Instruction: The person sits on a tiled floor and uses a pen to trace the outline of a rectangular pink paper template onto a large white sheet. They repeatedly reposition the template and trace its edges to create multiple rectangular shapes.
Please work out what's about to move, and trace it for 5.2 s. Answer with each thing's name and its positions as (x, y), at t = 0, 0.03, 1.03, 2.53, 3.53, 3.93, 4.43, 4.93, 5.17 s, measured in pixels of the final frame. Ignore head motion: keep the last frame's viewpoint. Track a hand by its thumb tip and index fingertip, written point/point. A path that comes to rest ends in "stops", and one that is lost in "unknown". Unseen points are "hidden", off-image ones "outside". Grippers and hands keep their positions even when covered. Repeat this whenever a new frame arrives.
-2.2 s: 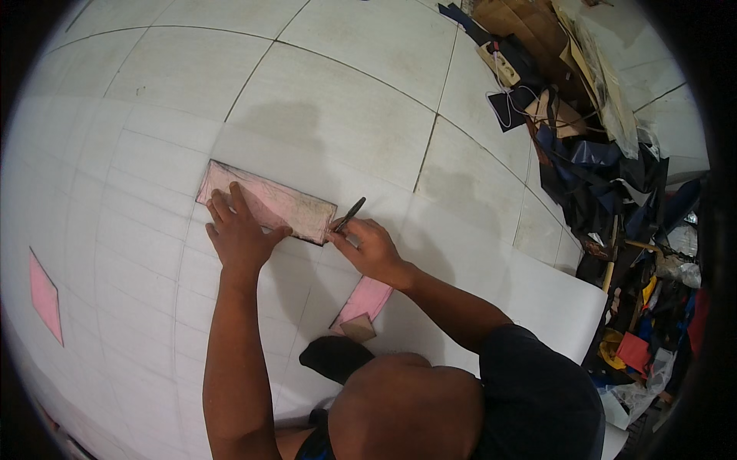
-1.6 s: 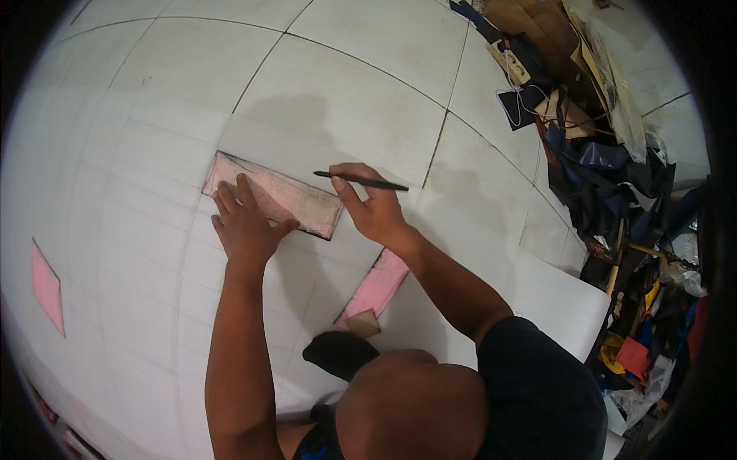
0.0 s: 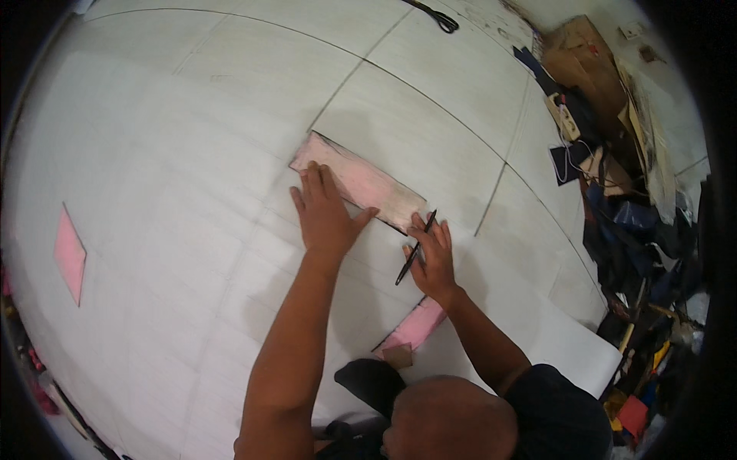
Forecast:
long pink rectangular paper template: (358, 183) (357, 182) (357, 181) (337, 227) (333, 222) stops
black pen: (416, 247) (419, 245) (420, 248) (419, 277) (343, 171) (312, 176) (387, 205) (358, 202) (357, 203)
left hand: (372, 210)/(320, 167) (370, 210)/(319, 167) (367, 207)/(318, 166) (344, 241)/(301, 203) (339, 236)/(288, 200) stops
right hand: (412, 249)/(410, 230) (414, 248)/(411, 229) (418, 246)/(416, 233) (406, 275)/(410, 263) (327, 177)/(322, 169) (302, 180)/(298, 172) (370, 211)/(364, 201) (345, 211)/(344, 207) (344, 217)/(346, 213)

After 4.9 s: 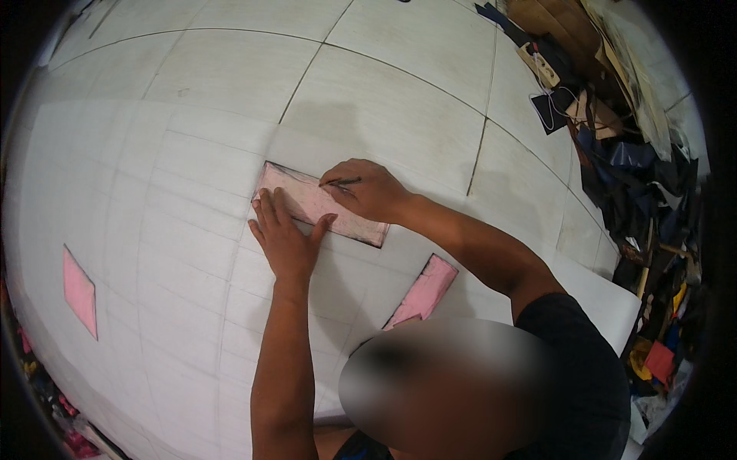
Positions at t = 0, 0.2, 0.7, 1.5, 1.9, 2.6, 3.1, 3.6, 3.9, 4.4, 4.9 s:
long pink rectangular paper template: (321, 205) (322, 205) (322, 205) (321, 206) (321, 205) (348, 164) (340, 165) stops
black pen: (341, 182) (340, 183) (317, 161) (421, 210) (363, 183) (416, 233) (410, 230) (423, 217) (442, 209) (434, 186) (426, 166)
right hand: (329, 193)/(328, 190) (329, 199)/(331, 195) (306, 170)/(303, 165) (409, 217)/(402, 209) (356, 190)/(355, 182) (405, 234)/(401, 216) (400, 232)/(393, 215) (412, 215)/(409, 196) (429, 204)/(428, 185) (414, 199)/(412, 195) (409, 181)/(414, 180)

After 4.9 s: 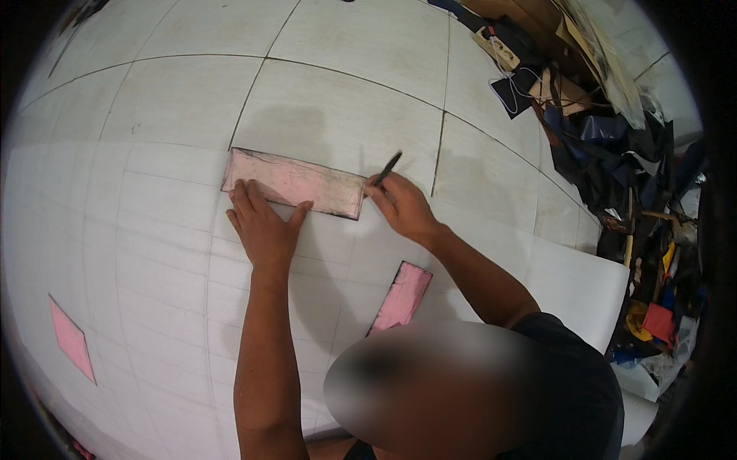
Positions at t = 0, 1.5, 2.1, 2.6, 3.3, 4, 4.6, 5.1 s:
long pink rectangular paper template: (294, 183) (246, 333) outside outside outside outside outside outside
black pen: (385, 172) (364, 284) (363, 293) (282, 224) (269, 458) (276, 449) (371, 426) (415, 343)
left hand: (306, 204)/(248, 181) (267, 345)/(231, 344) (263, 449)/(258, 459) outside outside outside (328, 458)/outside (323, 457)/outside
right hand: (369, 190)/(374, 188) (344, 282)/(337, 275) (329, 305)/(326, 294) (225, 245)/(213, 224) (272, 459)/(264, 459) (283, 454)/(274, 449) (367, 434)/(367, 424) (407, 353)/(408, 338)

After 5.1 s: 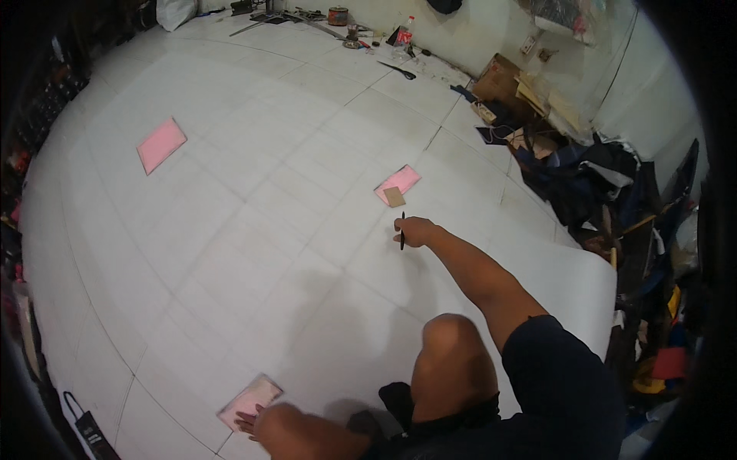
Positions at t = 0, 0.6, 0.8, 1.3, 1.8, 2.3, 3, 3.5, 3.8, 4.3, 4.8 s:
long pink rectangular paper template: (250, 402) (251, 401) (251, 401) (251, 401) (243, 408) (239, 412) (239, 414) stops
black pen: (402, 231) (382, 223) (398, 255) (379, 256) (295, 417) (287, 423) (288, 427) (265, 412) (249, 405) stops
left hand: (259, 405)/(236, 411) outside/(162, 449) outside (235, 416)/(211, 418) (232, 401)/(209, 397) (226, 402)/(212, 399) (225, 404)/(209, 398) (225, 405)/(212, 396) (225, 406)/(212, 397) (223, 406)/(211, 398) (262, 432)/(228, 405)
right hand: (395, 236)/(398, 227) (376, 217)/(379, 204) (390, 251)/(391, 236) (373, 264)/(366, 249) (288, 423)/(277, 409) (282, 428)/(270, 418) (283, 434)/(270, 423) (257, 416)/(246, 407) (243, 408)/(233, 400) stops

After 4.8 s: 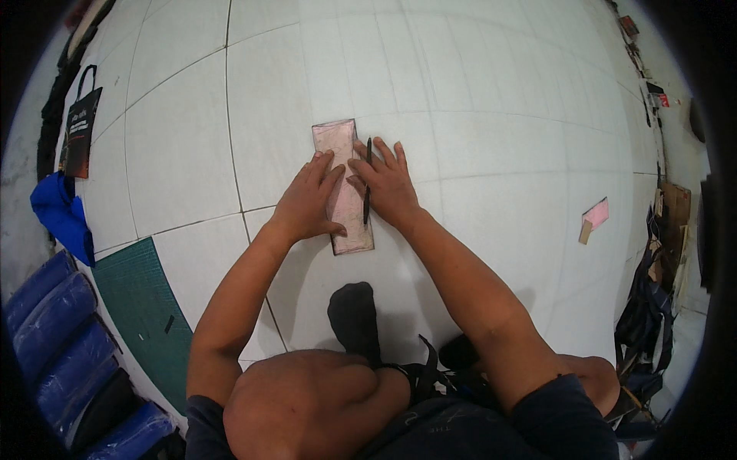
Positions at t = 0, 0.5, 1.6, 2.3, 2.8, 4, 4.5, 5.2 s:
black pen: (367, 182) (366, 182) (368, 259) (402, 253) (365, 262) (369, 151) (390, 263) (367, 197)
right hand: (352, 180)/(351, 161) (352, 181)/(352, 163) (351, 263)/(349, 255) (383, 256)/(382, 249) (355, 264)/(351, 255) (366, 144)/(360, 133) (388, 263)/(380, 251) (370, 217)/(377, 214)

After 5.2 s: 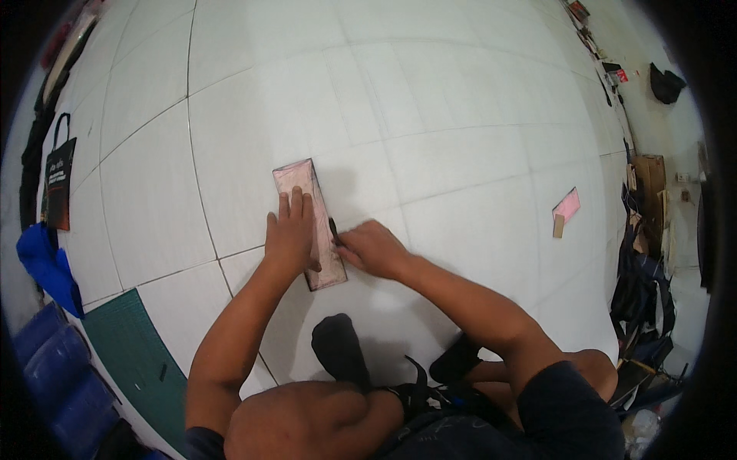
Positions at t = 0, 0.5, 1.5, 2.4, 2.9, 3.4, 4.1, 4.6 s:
long pink rectangular paper template: (311, 225) (312, 229) (345, 214) stops
black pen: (334, 232) (358, 168) (378, 268) (381, 266) (379, 267) (377, 266) (388, 184) (373, 162)
left hand: (313, 270)/(303, 196) (321, 276)/(309, 205) (336, 237)/(319, 177) (337, 234)/(319, 174) (337, 235)/(318, 175) (334, 235)/(321, 176) (350, 248)/(342, 175) (348, 249)/(342, 176)
right hand: (339, 251)/(345, 247) (349, 174)/(351, 161) (367, 262)/(364, 246) (368, 260)/(367, 244) (368, 260)/(365, 245) (367, 260)/(365, 245) (373, 176)/(371, 161) (359, 160)/(358, 151)

